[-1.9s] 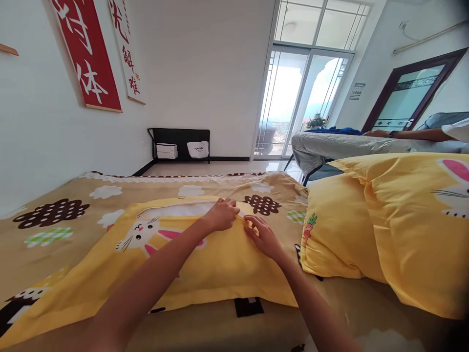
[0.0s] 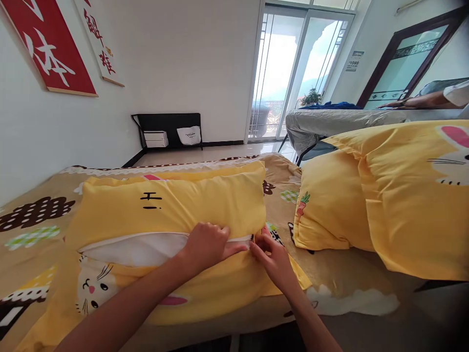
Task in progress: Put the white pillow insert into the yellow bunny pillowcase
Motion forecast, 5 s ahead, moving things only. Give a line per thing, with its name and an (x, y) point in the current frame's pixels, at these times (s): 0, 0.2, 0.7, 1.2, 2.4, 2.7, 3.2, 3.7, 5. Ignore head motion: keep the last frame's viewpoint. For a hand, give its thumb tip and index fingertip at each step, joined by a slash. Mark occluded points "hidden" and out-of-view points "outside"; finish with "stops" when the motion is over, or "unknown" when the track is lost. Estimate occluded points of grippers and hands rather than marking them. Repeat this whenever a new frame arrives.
yellow bunny pillowcase with white insert: (172, 238) (171, 239) (172, 240) (179, 236) (180, 233) (183, 233) (186, 234) (182, 236) (180, 238)
left hand: (241, 247)/(219, 241) (230, 244)/(222, 243) (218, 238)/(224, 240) (262, 239)/(254, 241) (254, 244)/(250, 241) (247, 237)/(240, 236) (218, 231)/(213, 242) (211, 243)/(210, 253) (147, 289)/(157, 280)
right hand: (248, 242)/(254, 250) (250, 240)/(254, 251) (261, 245)/(261, 251) (261, 246)/(259, 252) (260, 239)/(253, 236) (261, 237)/(253, 236) (263, 240)/(257, 238) (223, 247)/(217, 235) (170, 295)/(158, 289)

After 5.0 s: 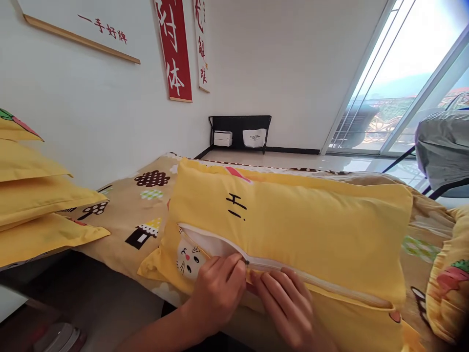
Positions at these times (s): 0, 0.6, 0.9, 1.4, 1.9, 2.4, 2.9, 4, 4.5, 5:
yellow bunny pillowcase with white insert: (275, 240) (272, 246) (272, 246) (274, 252) (277, 256) (277, 256) (275, 255) stops
left hand: (243, 271)/(250, 268) (193, 274)/(203, 275) (196, 273)/(204, 272) (212, 284)/(205, 285) (204, 262)/(202, 269) (173, 256)/(182, 254) (215, 301)/(233, 285) (175, 267)/(185, 265) (171, 264)/(177, 274) (171, 266)/(180, 265)
right hand: (264, 290)/(249, 277) (272, 309)/(250, 294) (270, 306)/(250, 294) (271, 312)/(249, 303) (275, 319)/(250, 311) (274, 317)/(252, 313) (277, 321)/(250, 312) unknown

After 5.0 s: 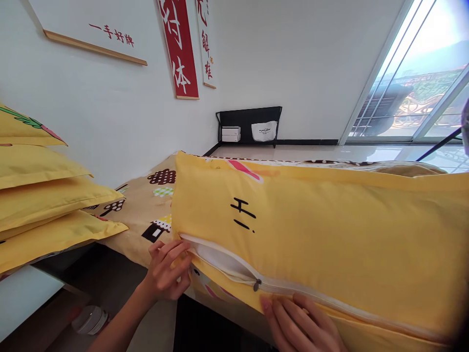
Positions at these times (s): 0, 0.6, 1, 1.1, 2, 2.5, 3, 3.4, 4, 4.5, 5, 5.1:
yellow bunny pillowcase with white insert: (288, 250) (290, 248) (290, 248) (290, 248) (290, 250) (289, 250) (288, 253) (290, 255) (276, 236) (275, 233) (274, 225) (273, 229)
left hand: (184, 260)/(192, 259) (259, 281)/(251, 285) (251, 281)/(254, 290) (249, 282)/(254, 291) (197, 249)/(200, 255) (180, 241)/(178, 248) (176, 233)/(172, 241) (175, 233)/(169, 244) unknown

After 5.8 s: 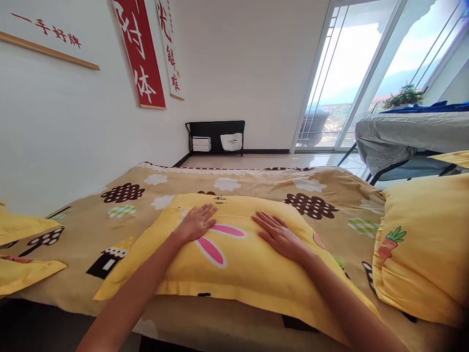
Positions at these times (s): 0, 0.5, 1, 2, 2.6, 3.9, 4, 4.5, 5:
left hand: (215, 220)/(216, 208) (182, 217)/(184, 211) (198, 207)/(191, 211) (240, 238)/(240, 225) (240, 240)/(240, 226) (187, 230)/(182, 216) (199, 216)/(196, 203) (235, 216)/(233, 207) (208, 210)/(203, 202)
right hand: (259, 233)/(251, 218) (310, 242)/(300, 232) (290, 222)/(293, 225) (245, 235)/(238, 224) (245, 237)/(238, 225) (298, 236)/(296, 225) (282, 218)/(282, 209) (237, 218)/(237, 208) (267, 220)/(274, 210)

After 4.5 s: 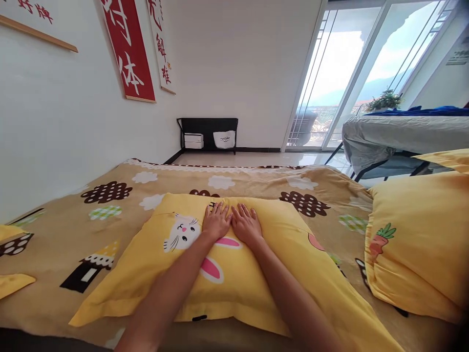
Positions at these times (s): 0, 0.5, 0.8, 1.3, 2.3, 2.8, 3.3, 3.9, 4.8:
yellow bunny pillowcase with white insert: (231, 254) (231, 254) (231, 254) (231, 254) (236, 255) (234, 258) (232, 245) (239, 205) (235, 224)
left hand: (231, 217)/(228, 207) (202, 211)/(196, 202) (172, 218)/(168, 210) (183, 202)/(186, 191) (186, 204)/(189, 200) (132, 293)/(130, 269) (135, 253)/(144, 261) (166, 209)/(168, 213) (157, 248)/(157, 243)
right hand: (233, 219)/(233, 209) (264, 221)/(270, 210) (287, 232)/(290, 224) (287, 218)/(279, 210) (290, 230)/(288, 218) (341, 327)/(340, 295) (341, 275)/(333, 276) (311, 222)/(312, 224) (335, 267)/(339, 266)

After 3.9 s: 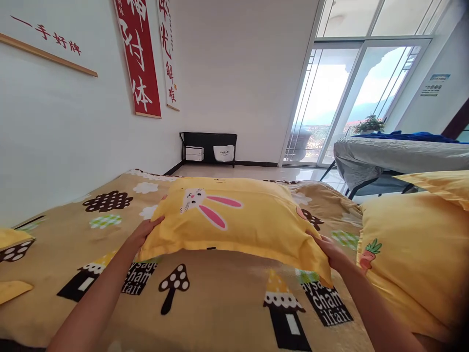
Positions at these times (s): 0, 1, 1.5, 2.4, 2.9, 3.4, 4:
yellow bunny pillowcase with white insert: (234, 215) (231, 234) (231, 230) (228, 236) stops
left hand: (166, 218)/(167, 222) (155, 256)/(155, 252) (147, 264)/(152, 257) (142, 278)/(140, 272) (136, 276)/(135, 272) (227, 219)/(227, 208) (160, 254)/(158, 238)
right hand: (302, 235)/(303, 236) (325, 280)/(330, 279) (323, 285)/(329, 282) (331, 294)/(334, 291) (332, 296)/(339, 302) (230, 221)/(229, 209) (311, 283)/(315, 267)

